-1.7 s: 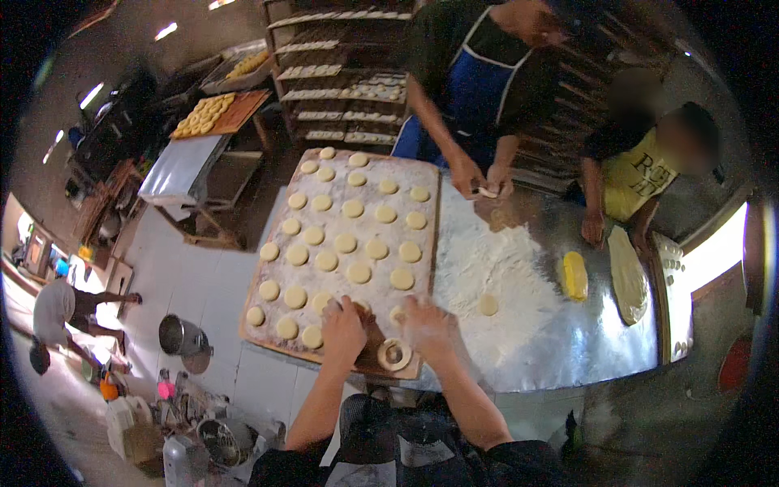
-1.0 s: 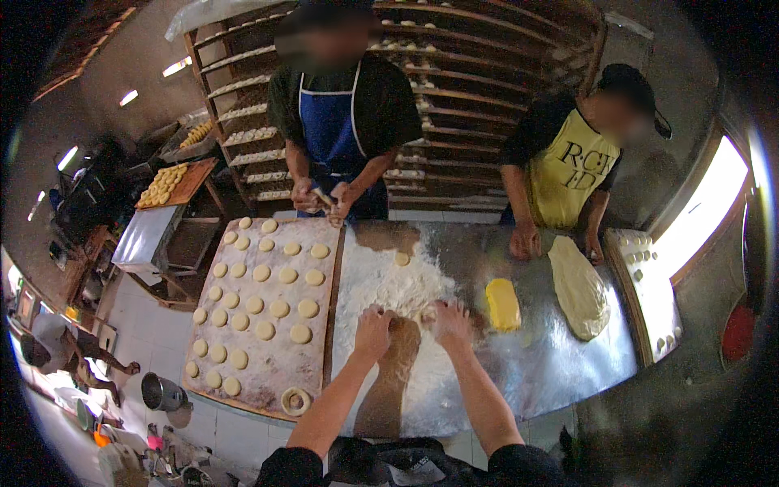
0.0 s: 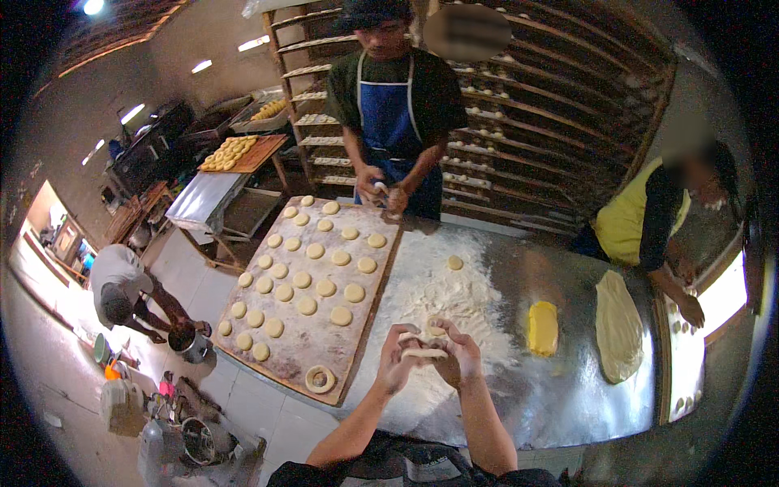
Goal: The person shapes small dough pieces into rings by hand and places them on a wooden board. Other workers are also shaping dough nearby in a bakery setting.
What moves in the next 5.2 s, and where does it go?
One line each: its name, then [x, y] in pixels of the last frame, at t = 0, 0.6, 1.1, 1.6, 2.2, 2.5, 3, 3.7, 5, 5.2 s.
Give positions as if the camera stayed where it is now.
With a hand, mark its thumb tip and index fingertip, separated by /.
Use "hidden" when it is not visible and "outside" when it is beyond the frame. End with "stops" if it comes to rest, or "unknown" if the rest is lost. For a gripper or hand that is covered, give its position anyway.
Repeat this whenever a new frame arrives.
small round dough piece: [424, 353] [362, 352] [333, 341] [332, 331] [334, 345] stops
small round dough piece: [307, 306] [307, 306] [307, 306] [307, 306] [315, 305] [312, 300] [453, 310] hidden [455, 311] [455, 311]
small round dough piece: [341, 315] [341, 315] [341, 315] [341, 315] [344, 316] [346, 318] [468, 340] [437, 344] [332, 320] [344, 311]
left hand: [415, 353]/[417, 329] [373, 345]/[377, 344] [350, 336]/[351, 331] [337, 326]/[327, 308] [313, 322]/[310, 305] [314, 303]/[312, 298] [451, 309]/[453, 303] [430, 350]/[431, 334] [348, 316]/[350, 316] [351, 300]/[355, 303]
right hand: [448, 337]/[436, 322] [398, 347]/[384, 327] [365, 336]/[362, 320] [353, 336]/[383, 319] [351, 328]/[367, 310] [350, 317]/[358, 303] [464, 341]/[478, 329] [433, 337]/[442, 315] [358, 321]/[358, 304] [364, 307]/[365, 294]

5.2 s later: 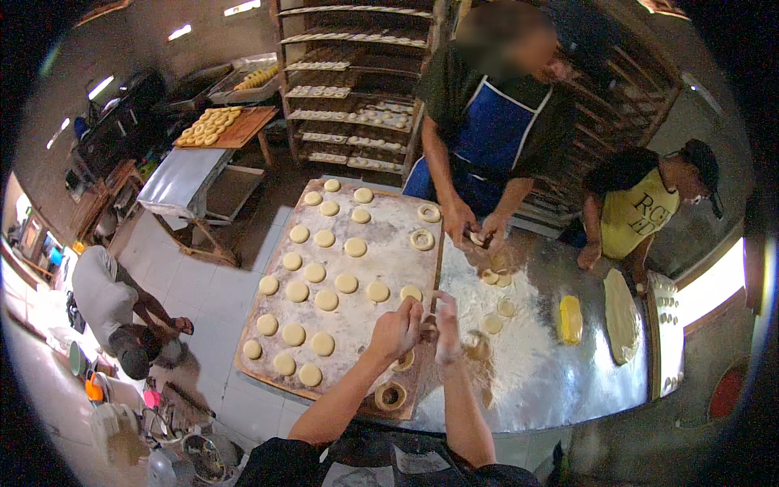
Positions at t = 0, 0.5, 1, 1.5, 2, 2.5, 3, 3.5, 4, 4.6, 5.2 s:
small round dough piece: [428, 324] [407, 310] [407, 320] stops
small round dough piece: [377, 291] [377, 291] [375, 289] [454, 306] [470, 318] stops
small round dough piece: [411, 295] [411, 295] [407, 295] [514, 335] [522, 339] [526, 344] [506, 363] [428, 361] [386, 348] [362, 346] [363, 349]
left hand: [418, 307]/[415, 308] [395, 307]/[387, 285] [376, 302]/[370, 282] [445, 303]/[445, 297] [502, 340]/[497, 331] [512, 348]/[515, 330] [487, 349]/[479, 342] [407, 339]/[405, 338] [375, 327]/[373, 326] [339, 348]/[332, 324] [475, 359]/[468, 352]
right hand: [437, 314]/[427, 298] [412, 312]/[432, 290] [406, 302]/[416, 287] [499, 335]/[508, 322] [510, 341]/[513, 331] [510, 335]/[520, 312] [503, 338]/[479, 323] [450, 342]/[416, 326] [394, 319]/[382, 306] [372, 349]/[381, 313] [478, 359]/[483, 346]

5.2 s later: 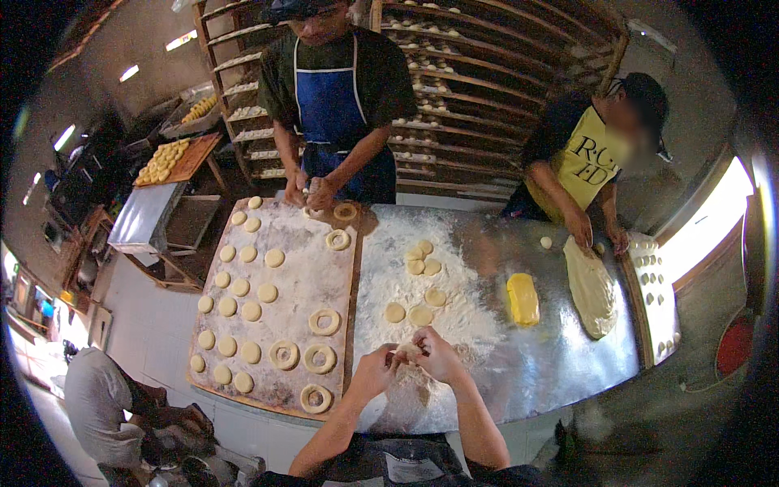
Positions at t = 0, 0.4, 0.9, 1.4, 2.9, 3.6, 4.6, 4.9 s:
small round dough piece: [407, 353] [431, 355] [429, 359] [376, 372] [279, 387] stops
small round dough piece: [250, 352] [250, 352] [250, 352] [250, 352] [255, 353] [461, 337] [446, 346] [412, 350]
small round dough piece: [243, 381] [243, 381] [243, 381] [243, 381] [242, 379] [402, 337] hidden hidden
left hand: [403, 355]/[398, 349] [424, 361]/[424, 344] [420, 352]/[416, 344] [349, 356]/[354, 356] [260, 383]/[249, 382] [414, 350]/[414, 338] [443, 355]/[434, 343] [403, 356]/[399, 338]
right hand: [412, 355]/[417, 340] [430, 345]/[442, 315] [448, 333]/[424, 329] [383, 346]/[360, 343] [257, 362]/[259, 349] [450, 344]/[462, 326] [441, 340]/[451, 315] [426, 351]/[412, 334]

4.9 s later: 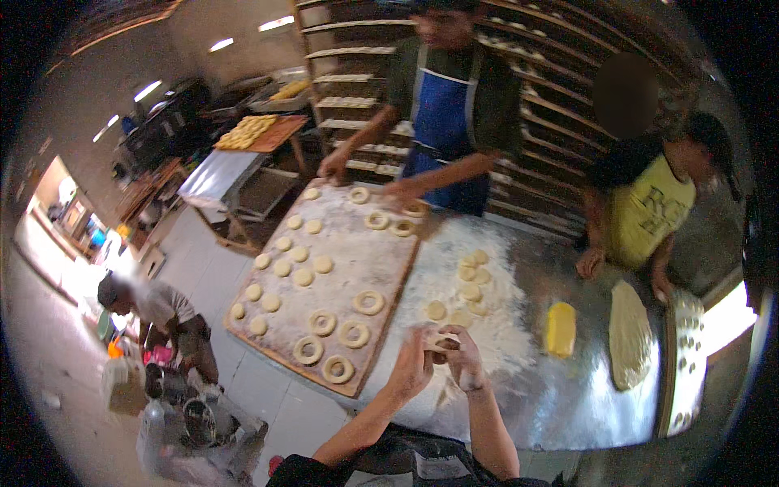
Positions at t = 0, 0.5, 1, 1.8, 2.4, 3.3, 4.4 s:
small round dough piece: [441, 342] [352, 335] [305, 315] [292, 307] stops
small round dough piece: [258, 326] [258, 326] [258, 326] [256, 326] [254, 326] [462, 354] hidden
small round dough piece: [270, 303] [270, 303] [270, 303] [270, 303] [270, 303] [491, 354] [435, 351]
left hand: [431, 349]/[432, 330] [362, 334]/[358, 322] [310, 310]/[314, 306] [287, 291]/[277, 280] [274, 322]/[260, 313] [457, 366]/[467, 353] [433, 359]/[434, 338]
right hand: [454, 349]/[445, 330] [384, 328]/[372, 318] [318, 310]/[324, 298] [312, 294]/[331, 267] [289, 304]/[295, 287] [490, 352]/[502, 342] [457, 339]/[442, 326]

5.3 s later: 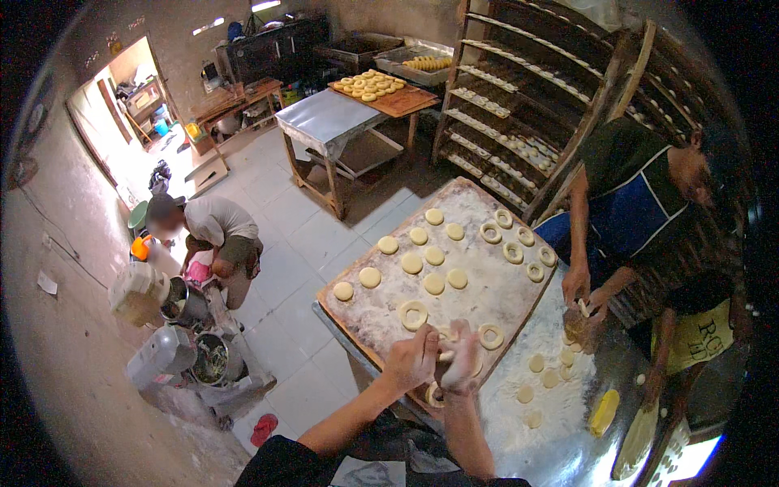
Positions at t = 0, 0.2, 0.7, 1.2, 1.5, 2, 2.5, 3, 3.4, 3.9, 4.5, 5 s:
small round dough piece: [534, 419] [534, 419] [534, 419] [534, 419] [533, 411] [555, 426] [562, 425] [519, 407] [484, 363] [482, 325] [465, 310] [464, 317]
small round dough piece: [444, 352] [431, 345] [386, 341] stops
left hand: [435, 335]/[431, 334] [415, 324]/[413, 323] [372, 311]/[355, 293] [378, 336]/[371, 311] [417, 348]/[414, 328] [538, 425]/[534, 417] [529, 410]/[547, 396] [507, 386]/[504, 378] [476, 354]/[474, 349] [478, 320]/[475, 315] [453, 313]/[457, 287] [435, 288]/[431, 283]
right hand: [444, 344]/[448, 315] [429, 333]/[428, 311] [407, 326]/[435, 298] [397, 343]/[417, 314] [511, 401]/[519, 396] [534, 426]/[545, 416] [549, 420]/[551, 399] [532, 392]/[510, 371] [503, 354]/[490, 336] [488, 323]/[482, 309] [469, 319]/[492, 298] [451, 282]/[460, 276]

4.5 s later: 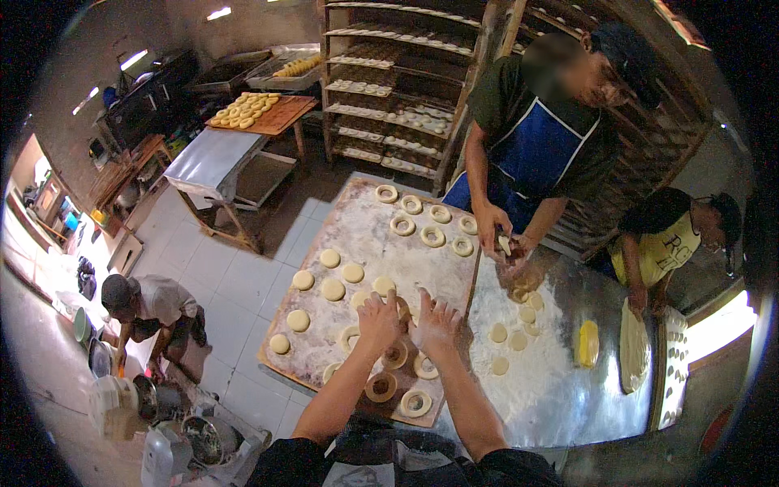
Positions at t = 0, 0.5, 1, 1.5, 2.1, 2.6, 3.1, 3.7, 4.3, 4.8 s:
small round dough piece: [360, 301] [361, 296] [521, 359] hidden hidden hidden [522, 371] stops
small round dough piece: [383, 286] [383, 284] [543, 354] [544, 359] [535, 359] [499, 367] [447, 344] [376, 285] [372, 308] [405, 315]
left hand: [395, 318]/[388, 292] [366, 302]/[361, 298] [510, 369]/[521, 360] [539, 363]/[534, 356] [522, 362]/[529, 344] [490, 347]/[485, 342] [430, 322]/[428, 322] [375, 275]/[359, 269] [361, 311]/[356, 285] [397, 316]/[386, 285]
right hand: [413, 319]/[427, 290] [380, 291]/[387, 280] [538, 355]/[545, 346] [539, 363]/[544, 353] [539, 364]/[531, 345] [532, 346]/[497, 333] [457, 325]/[443, 310] [385, 275]/[405, 266] [392, 307]/[408, 275] [421, 322]/[437, 291]

